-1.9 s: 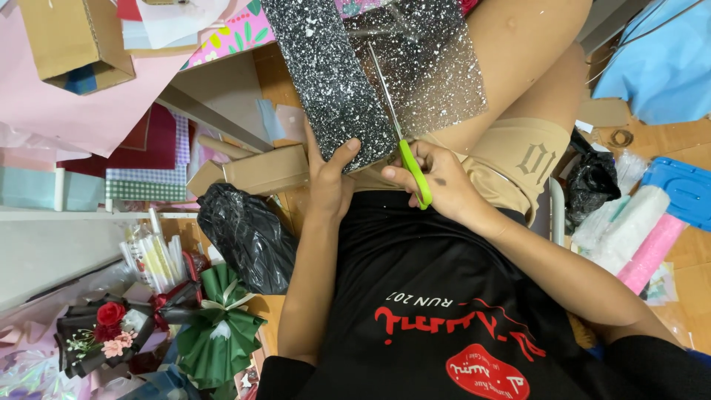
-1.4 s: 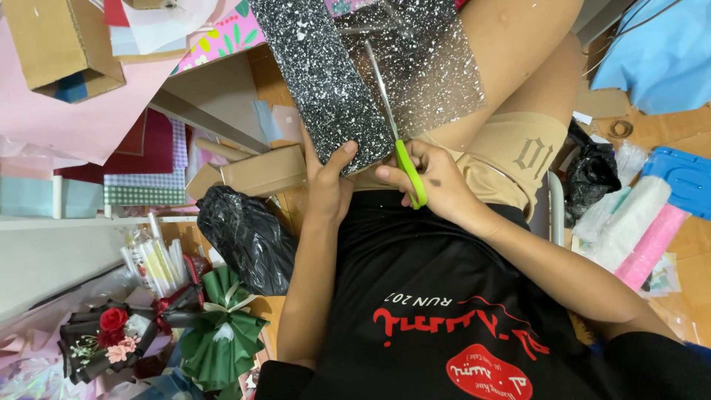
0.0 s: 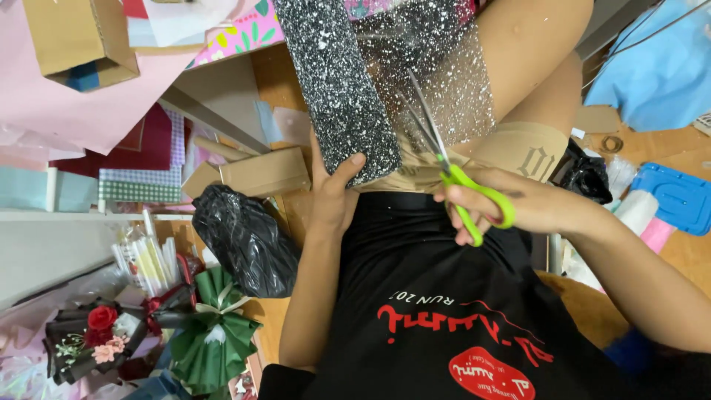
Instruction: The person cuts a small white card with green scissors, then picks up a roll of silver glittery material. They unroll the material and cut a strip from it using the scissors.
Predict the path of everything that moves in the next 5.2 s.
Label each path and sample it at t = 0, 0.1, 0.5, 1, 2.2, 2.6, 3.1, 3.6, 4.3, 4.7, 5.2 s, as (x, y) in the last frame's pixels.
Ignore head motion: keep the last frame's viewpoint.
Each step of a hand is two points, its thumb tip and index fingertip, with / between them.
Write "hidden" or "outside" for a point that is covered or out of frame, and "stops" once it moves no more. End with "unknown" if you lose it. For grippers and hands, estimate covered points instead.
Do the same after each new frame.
green-handled scissors: (449, 169) (430, 163) (399, 109) (399, 109) (394, 103) (390, 83) (426, 85) (461, 87) (426, 132) (416, 164) (445, 154)
roll of black and silver glittery mesh: (338, 87) (334, 82) (332, 88) (334, 83) (328, 74) (313, 52) (322, 45) (351, 25) outside outside (250, 10)
sheer strip of glittery mesh: (444, 78) (442, 73) (441, 74) (443, 71) (441, 60) (422, 42) (450, 20) (498, 20) (545, 43) (443, 24) outside
left hand: (361, 157)/(324, 114) (366, 152)/(311, 117) (361, 162)/(311, 116) (363, 162)/(316, 115) (364, 178)/(307, 114) (348, 181)/(293, 109) (346, 203)/(283, 106) (370, 215)/(311, 107) (313, 162)/(182, 32) (285, 130)/(125, 5) (338, 115)/(239, 4)
right hand: (449, 194)/(440, 218) (425, 179)/(427, 202) (385, 128)/(390, 147) (381, 122)/(392, 141) (378, 122)/(388, 142) (355, 102)/(366, 118) (397, 117)/(392, 127) (425, 150)/(431, 123) (401, 195)/(402, 132) (398, 223)/(390, 164) (412, 210)/(407, 139)

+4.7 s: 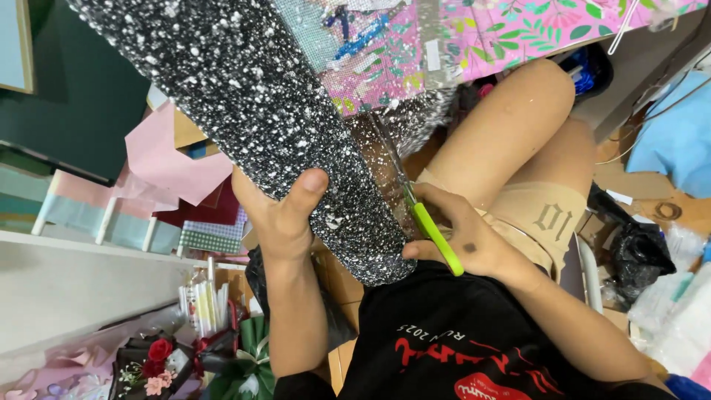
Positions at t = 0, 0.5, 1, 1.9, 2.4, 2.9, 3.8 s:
green-handled scissors: (416, 204) (432, 193) (645, 171) (530, 182) (525, 181) (524, 162) (529, 146)
roll of black and silver glittery mesh: (250, 106) (304, 109) (598, 102) (486, 130) (487, 132) (484, 132) (488, 127)
sheer strip of glittery mesh: (411, 111) (414, 99) (487, 114) (576, 132) (574, 127) (576, 126) (583, 112)
left hand: (317, 170)/(245, 110) (349, 163)/(299, 106) (618, 69)/(600, 34) (508, 112)/(447, 104) (509, 113)/(471, 91) (509, 114)/(471, 88) (503, 128)/(484, 106)
right hand: (402, 249)/(397, 204) (407, 233)/(406, 185) (595, 189)/(600, 177) (504, 194)/(513, 217) (499, 197)/(510, 215) (501, 173)/(504, 196) (506, 158)/(508, 186)

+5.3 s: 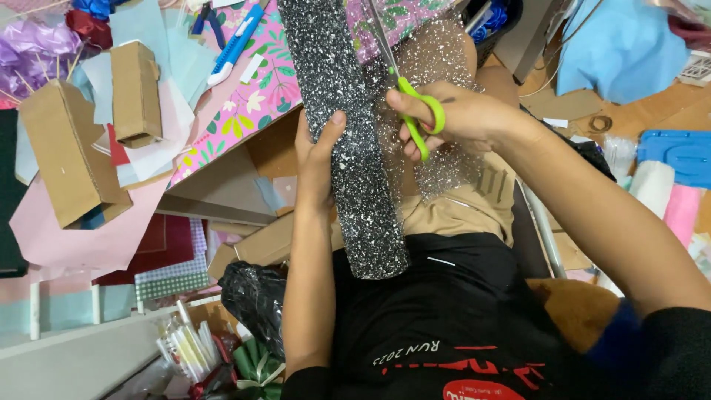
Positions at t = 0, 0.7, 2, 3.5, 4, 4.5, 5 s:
green-handled scissors: (401, 84) (392, 80) (380, 21) (405, 17) (409, 12) (566, 50) (554, 62)
roll of black and silver glittery mesh: (344, 120) (346, 122) (348, 121) (356, 134) (344, 126) (246, 83) (226, 84)
sheer strip of glittery mesh: (439, 72) (434, 73) (433, 111) (425, 116) (428, 109) (428, 70) (428, 70)
left hand: (341, 116)/(329, 91) (356, 116)/(329, 84) (344, 129)/(334, 99) (350, 141)/(341, 115) (334, 137)/(323, 113) (236, 74)/(218, 66) (290, 112)/(241, 83)
right hand: (388, 98)/(399, 127) (366, 106)/(386, 124) (351, 50)/(380, 65) (369, 4)/(388, 5) (376, 4)/(388, 6) (521, 89)/(574, 35) (560, 103)/(562, 40)

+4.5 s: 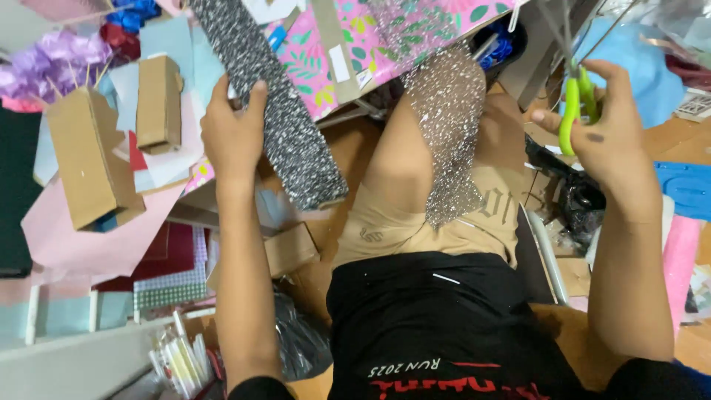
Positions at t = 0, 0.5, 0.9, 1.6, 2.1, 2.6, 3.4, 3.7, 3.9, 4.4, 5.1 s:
green-handled scissors: (574, 80) (563, 91) (541, 69) (479, 7) outside hidden hidden hidden hidden hidden (465, 3)
roll of black and silver glittery mesh: (264, 94) (249, 93) (257, 131) stops
sheer strip of glittery mesh: (442, 94) (442, 94) (442, 94) (410, 106) (408, 102) (410, 121) (413, 124) (412, 126) (414, 128) (413, 114) (407, 108)
left hand: (260, 85)/(243, 77) (309, 124)/(265, 93) (453, 188)/(443, 138) (404, 170)/(392, 144) (400, 171)/(393, 145) (396, 177)/(395, 151) (387, 207)/(397, 197) (384, 211)/(394, 198) (383, 212)/(393, 199) (383, 197)/(385, 203) (385, 198)/(385, 209)
right hand: (531, 114)/(582, 67) (568, 129)/(570, 71) (539, 134)/(555, 69) (458, 37)/(498, 26) outside (475, 175)/(471, 156) (452, 198)/(444, 191) (437, 208)/(434, 192) (452, 194)/(448, 188) (448, 185)/(447, 175) (443, 158)/(445, 158)

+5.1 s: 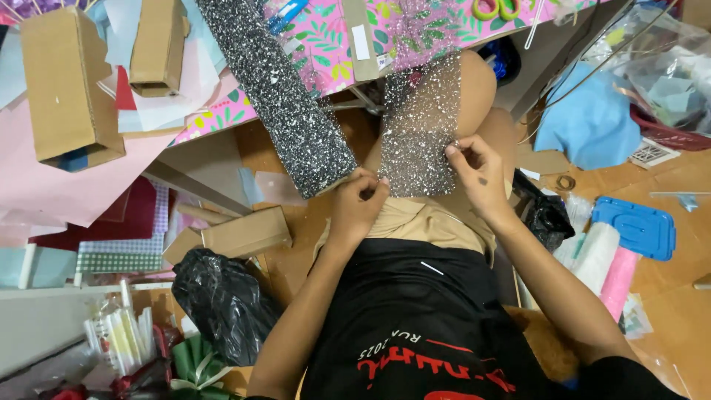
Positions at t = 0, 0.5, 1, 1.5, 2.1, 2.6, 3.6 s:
sheer strip of glittery mesh: (422, 98) (418, 112) stops
left hand: (387, 183)/(384, 194) (380, 181)/(376, 207) (390, 165)/(383, 164) (386, 171)/(389, 175) (383, 173)/(389, 178) (380, 174)/(386, 183) (386, 174)/(390, 181)
right hand: (448, 153)/(449, 153) (436, 165)/(443, 163) (442, 160)/(445, 156) (441, 155)/(443, 148) (402, 168)/(403, 158) (400, 166)/(402, 164) (395, 166)/(395, 159)

